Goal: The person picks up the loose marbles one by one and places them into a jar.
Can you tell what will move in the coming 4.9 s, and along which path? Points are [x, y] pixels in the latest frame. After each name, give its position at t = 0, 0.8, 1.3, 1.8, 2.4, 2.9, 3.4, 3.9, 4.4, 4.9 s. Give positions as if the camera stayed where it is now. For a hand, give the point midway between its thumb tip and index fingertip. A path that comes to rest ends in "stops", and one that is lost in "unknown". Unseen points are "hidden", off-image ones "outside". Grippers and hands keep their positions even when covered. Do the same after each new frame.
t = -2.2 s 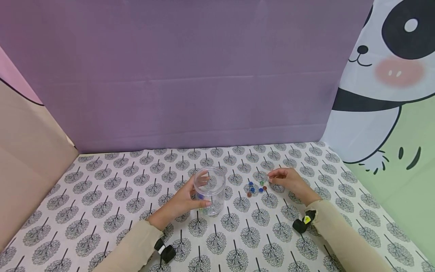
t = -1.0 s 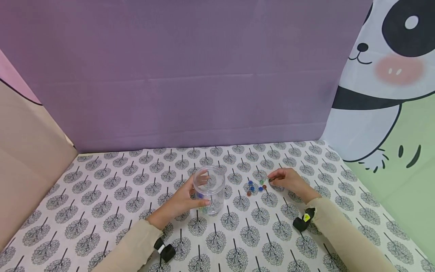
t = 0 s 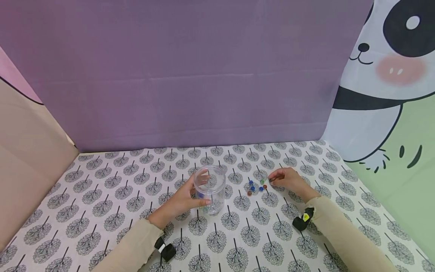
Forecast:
dark glass marble: [271, 180] [272, 180] [270, 179] [268, 178] [263, 179] [259, 179] [255, 179] [251, 179] [248, 180] [244, 179]
right hand: [262, 180] [263, 179] [262, 179] [259, 178] [255, 178] [251, 179] [247, 180] [243, 181] [240, 180] [236, 179]

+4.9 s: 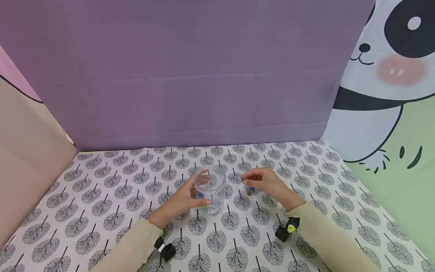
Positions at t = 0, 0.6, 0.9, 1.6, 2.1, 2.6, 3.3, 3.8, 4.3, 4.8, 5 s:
dark glass marble: [244, 179] [240, 178] [238, 178] [234, 176] [231, 174] [229, 173] [225, 171] [223, 171] [220, 172] [220, 174] hidden
right hand: [236, 179] [233, 179] [230, 178] [227, 175] [225, 174] [222, 172] [218, 172] [215, 172] [213, 173] stops

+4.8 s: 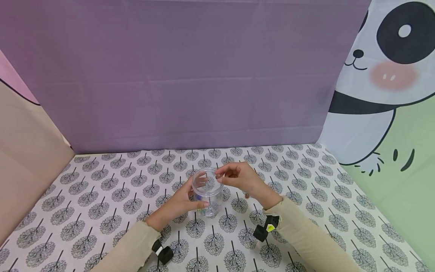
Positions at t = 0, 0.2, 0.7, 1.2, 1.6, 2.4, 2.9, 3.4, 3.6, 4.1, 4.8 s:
right hand: [211, 176] [211, 177] [213, 177] [216, 177] [220, 177] [227, 179] [231, 180] [234, 180] [236, 179] [242, 178] [249, 178]

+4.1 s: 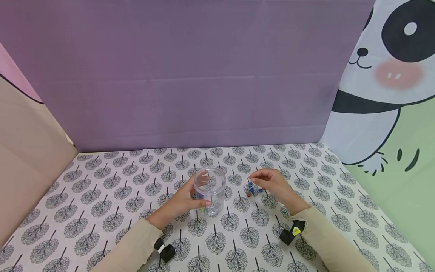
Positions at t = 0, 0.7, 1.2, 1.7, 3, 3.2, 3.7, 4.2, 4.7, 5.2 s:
right hand: [244, 178] [251, 177] [254, 178] [256, 181] [256, 188] [257, 188] [257, 189] [256, 188] [256, 183] [252, 182]

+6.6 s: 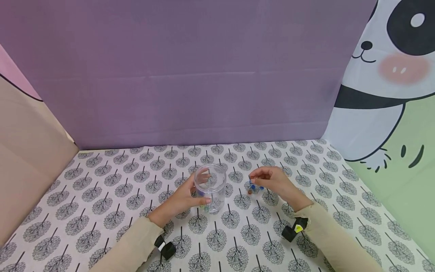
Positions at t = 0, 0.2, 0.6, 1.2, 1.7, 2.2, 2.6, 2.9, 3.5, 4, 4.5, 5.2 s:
red marble: [251, 178] [251, 178] [249, 177] [246, 177] [241, 176] [238, 175] [236, 174] [233, 174] [231, 172] [229, 170] [227, 169] [223, 172]
right hand: [244, 178] [243, 178] [241, 177] [238, 176] [233, 176] [230, 175] [228, 174] [226, 174] [224, 173] [222, 171] [218, 170] [216, 172]

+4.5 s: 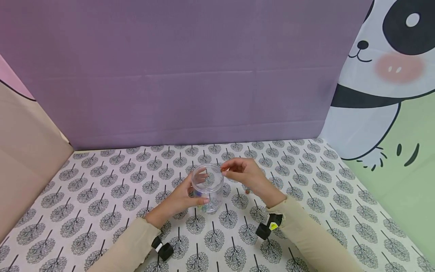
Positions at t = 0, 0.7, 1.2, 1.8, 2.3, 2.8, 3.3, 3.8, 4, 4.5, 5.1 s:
red marble: [224, 169] [221, 172] hidden hidden [209, 187] stops
right hand: [216, 170] [214, 172] [213, 173] [221, 174] [232, 176] [243, 173] [250, 172] [251, 172] [252, 173] [251, 176] [251, 179]

